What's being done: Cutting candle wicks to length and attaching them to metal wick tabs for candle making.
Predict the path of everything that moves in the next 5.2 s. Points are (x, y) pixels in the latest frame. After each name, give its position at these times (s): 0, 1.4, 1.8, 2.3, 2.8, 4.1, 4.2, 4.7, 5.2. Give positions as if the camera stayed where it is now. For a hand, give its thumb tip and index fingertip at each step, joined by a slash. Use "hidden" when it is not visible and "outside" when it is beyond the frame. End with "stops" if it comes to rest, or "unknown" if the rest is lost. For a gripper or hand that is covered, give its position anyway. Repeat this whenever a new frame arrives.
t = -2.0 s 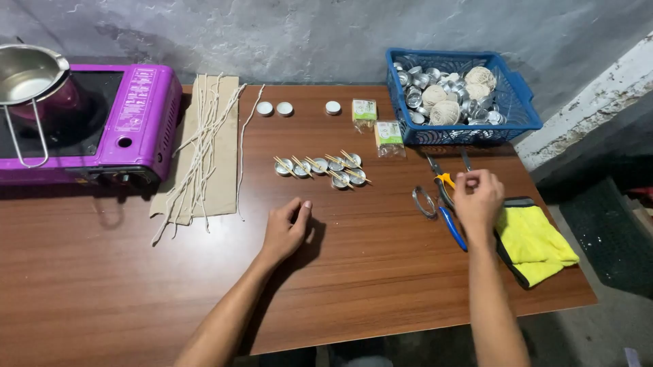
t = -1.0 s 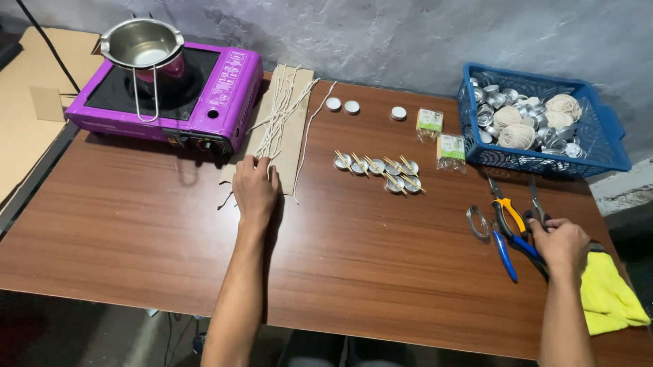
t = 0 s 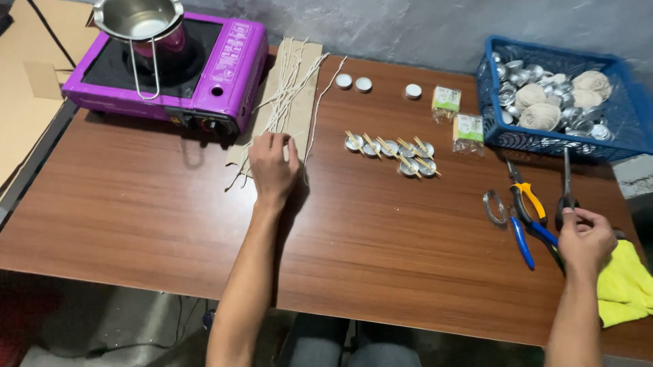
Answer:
black-handled scissors: (567, 192) (578, 225) (452, 192) (410, 179) (386, 195) stops
white wick string: hidden (358, 173) (361, 175) (359, 167) (357, 173) (359, 190) stops
left hand: (290, 141)/(288, 143) (354, 180)/(347, 179) (357, 176)/(355, 175) (357, 168)/(353, 170) (356, 173)/(358, 176) (370, 189)/(370, 194) stops
right hand: (570, 212)/(575, 215) (598, 211)/(588, 217) (435, 215)/(443, 199) (391, 211)/(396, 202) (379, 221)/(386, 233) (375, 225)/(386, 242) stops

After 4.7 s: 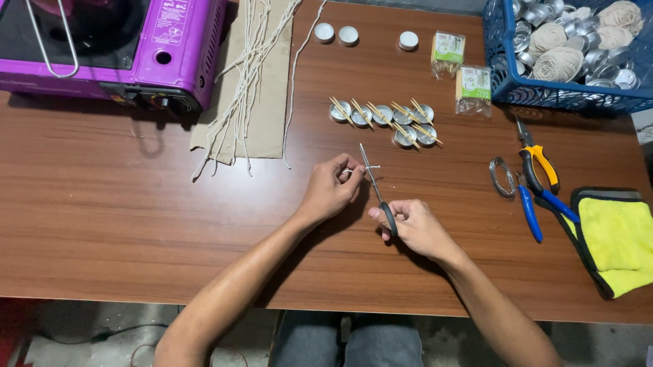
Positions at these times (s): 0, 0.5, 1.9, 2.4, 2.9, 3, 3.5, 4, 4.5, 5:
black-handled scissors: (377, 190) (378, 191) (498, 148) (592, 168) (574, 160) (574, 155) stops
white wick string: (350, 171) (350, 171) (276, 117) hidden hidden hidden hidden hidden hidden hidden
left hand: (362, 170)/(360, 175) (362, 171)/(362, 175) (279, 122)/(278, 120) (269, 122)/(268, 121) (274, 122)/(268, 120) stops
right hand: (367, 212)/(382, 231) (369, 211)/(384, 233) (466, 163)/(485, 158) (568, 175)/(593, 181) (570, 173)/(585, 173) (556, 154)/(555, 155) (455, 86)/(446, 78) (444, 70)/(444, 68) (443, 71)/(450, 72) (451, 70)/(455, 72)

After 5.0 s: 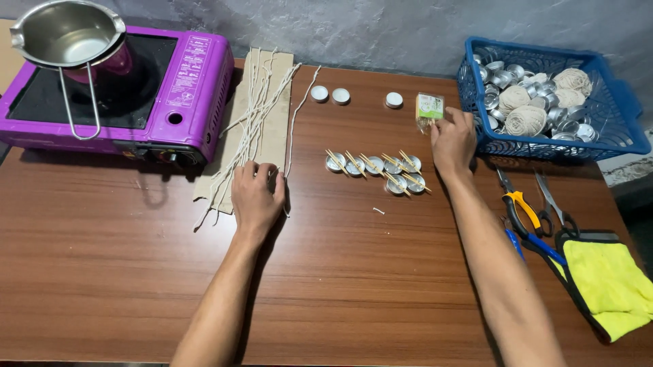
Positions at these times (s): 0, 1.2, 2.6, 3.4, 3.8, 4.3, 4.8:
wooden toothpick: hidden (430, 185) (436, 132) (434, 129) stops
left hand: (279, 175)/(272, 171) (294, 181)/(293, 167) (348, 217)/(348, 204) stops
right hand: (435, 126)/(439, 128) (441, 193)/(443, 195) (449, 143)/(451, 148) (437, 136)/(441, 138) (435, 134)/(436, 136) (431, 132)/(435, 134) (436, 140)/(436, 142)

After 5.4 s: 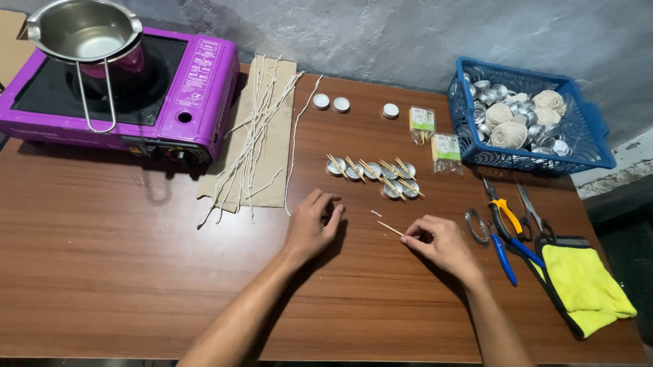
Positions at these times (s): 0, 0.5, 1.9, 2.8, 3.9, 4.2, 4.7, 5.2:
short white wick piece: (377, 213) (377, 213) (377, 213) (377, 213) (377, 220) (381, 229) (395, 239) (395, 239)
wooden toothpick: (393, 229) (394, 226) (394, 226) (401, 231) (389, 215) (389, 215) (391, 218) (396, 223)
left hand: (341, 209)/(340, 202) (341, 207)/(340, 201) (341, 208)/(339, 203) (343, 209)/(342, 203) (348, 220)/(349, 214) stops
right hand: (406, 239)/(406, 235) (435, 151)/(436, 148) (411, 228)/(409, 223) (413, 237)/(415, 237) (377, 227)/(381, 222) (387, 232)/(390, 233) (403, 225)/(403, 222) (405, 231)/(408, 228)

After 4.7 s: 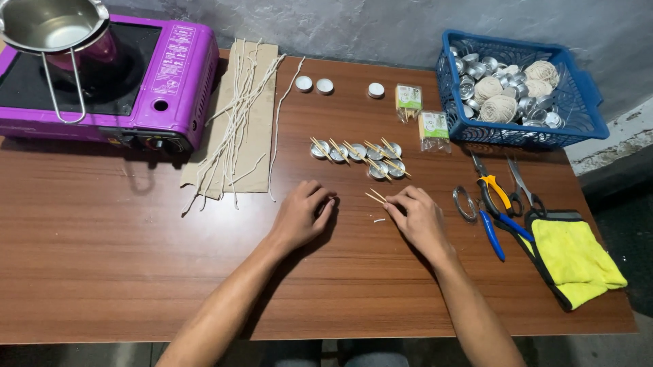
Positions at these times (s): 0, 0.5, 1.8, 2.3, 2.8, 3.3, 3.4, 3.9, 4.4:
short white wick piece: (380, 220) (380, 220) (380, 220) (380, 220) (380, 220) (380, 220) (380, 220) (379, 222) (378, 204)
wooden toothpick: (377, 200) (381, 205) (359, 213) (359, 211) (361, 213) (362, 208) (360, 204) (360, 204) (363, 208)
wooden toothpick: (380, 196) (381, 204) (359, 212) (359, 209) (361, 212) (362, 205) (360, 201) (360, 201) (363, 205)
left hand: (332, 204)/(332, 200) (331, 204)/(333, 197) (348, 218)/(354, 213) (350, 213)/(355, 208) (351, 216)/(348, 221) (347, 210)/(343, 220) (344, 207)/(342, 216) (347, 207)/(350, 214) (347, 214)/(354, 215)
right hand: (389, 206)/(389, 204) (390, 213)/(394, 210) (369, 213)/(367, 211) (370, 209)/(365, 207) (370, 211)/(366, 211) (383, 209)/(381, 195) (390, 218)/(389, 203) (383, 221)/(384, 220) (382, 204)/(378, 200)

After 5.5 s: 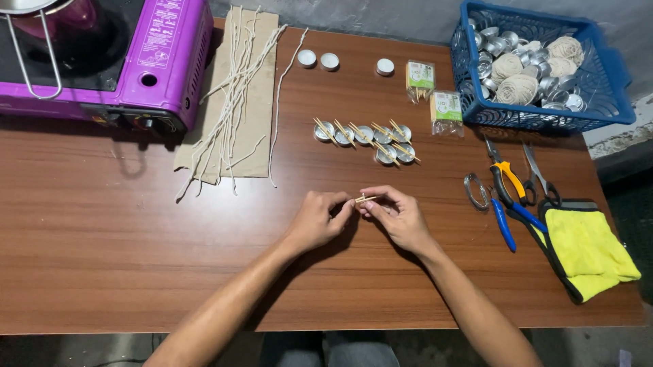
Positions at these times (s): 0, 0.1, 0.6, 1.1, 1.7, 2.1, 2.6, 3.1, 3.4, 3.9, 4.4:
right hand: (367, 205)/(361, 189) (366, 204)/(362, 188) (371, 201)/(362, 193) (368, 207)/(362, 201) (371, 209)/(365, 204) (371, 207)/(365, 206) (372, 206)/(365, 202) (371, 211)/(364, 205) (376, 206)/(369, 200) (377, 206)/(370, 200) (370, 206)/(363, 201)

